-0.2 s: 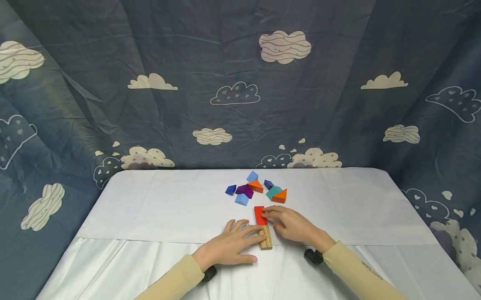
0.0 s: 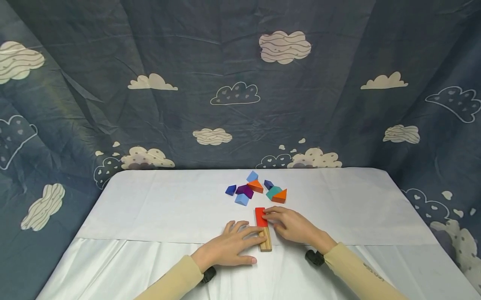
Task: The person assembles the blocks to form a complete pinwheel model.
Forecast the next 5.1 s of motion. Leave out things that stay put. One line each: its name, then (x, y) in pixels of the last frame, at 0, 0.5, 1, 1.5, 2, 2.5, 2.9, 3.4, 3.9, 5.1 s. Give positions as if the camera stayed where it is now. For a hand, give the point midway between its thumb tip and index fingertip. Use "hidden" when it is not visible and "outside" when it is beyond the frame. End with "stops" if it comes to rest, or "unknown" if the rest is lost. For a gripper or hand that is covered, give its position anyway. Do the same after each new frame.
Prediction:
left hand: (269, 247) (267, 243) (266, 242) (266, 235) unknown
right hand: (274, 221) (275, 221) (275, 221) (279, 208) (282, 191) (279, 183) (276, 182) (273, 182) stops

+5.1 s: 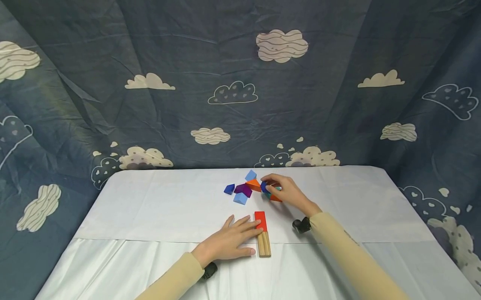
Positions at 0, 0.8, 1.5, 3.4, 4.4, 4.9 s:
dark blue triangular block: (265, 187) (262, 202) (260, 209) stops
right hand: (270, 184) (267, 197) (263, 204) (261, 205) (278, 189) (287, 190)

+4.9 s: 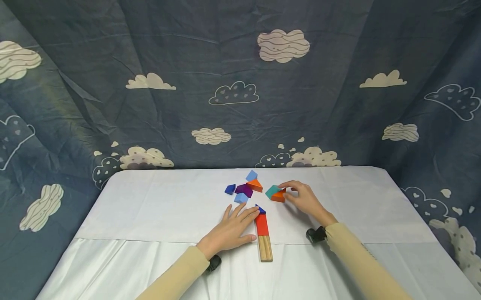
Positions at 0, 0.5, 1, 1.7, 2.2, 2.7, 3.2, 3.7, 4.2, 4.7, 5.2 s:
orange angular block: (279, 196) (279, 196) (276, 201) (267, 206) stops
right hand: (288, 190) (288, 194) (285, 198) (274, 205) (272, 207) (281, 195) (288, 190) (281, 188) (281, 191) (283, 188) (280, 181)

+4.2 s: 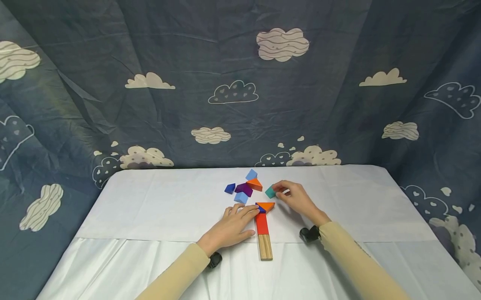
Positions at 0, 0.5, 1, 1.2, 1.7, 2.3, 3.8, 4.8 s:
light blue triangular block: (251, 174) (251, 174) (251, 174) (251, 174) (251, 174) (251, 175) (258, 178) (266, 177)
right hand: (280, 191) (283, 187) (280, 180) (277, 178) (271, 175) (265, 174) (266, 176) (276, 174)

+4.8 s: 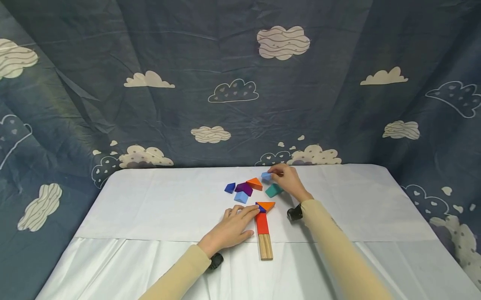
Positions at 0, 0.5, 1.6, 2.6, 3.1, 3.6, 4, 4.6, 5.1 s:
light blue triangular block: (266, 177) (267, 181) (262, 198) stops
right hand: (276, 173) (277, 177) (271, 193) (268, 197) (268, 196) (279, 186) stops

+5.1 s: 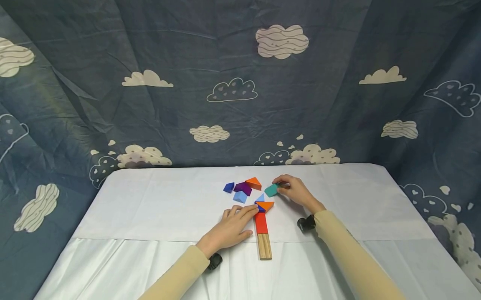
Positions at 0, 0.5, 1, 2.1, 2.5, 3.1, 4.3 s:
teal angular block: (271, 190) (272, 191) (274, 192) (264, 190) (262, 192) (261, 192) (257, 193)
right hand: (282, 186) (283, 188) (282, 189) (272, 186) (270, 186) (269, 186) (266, 190)

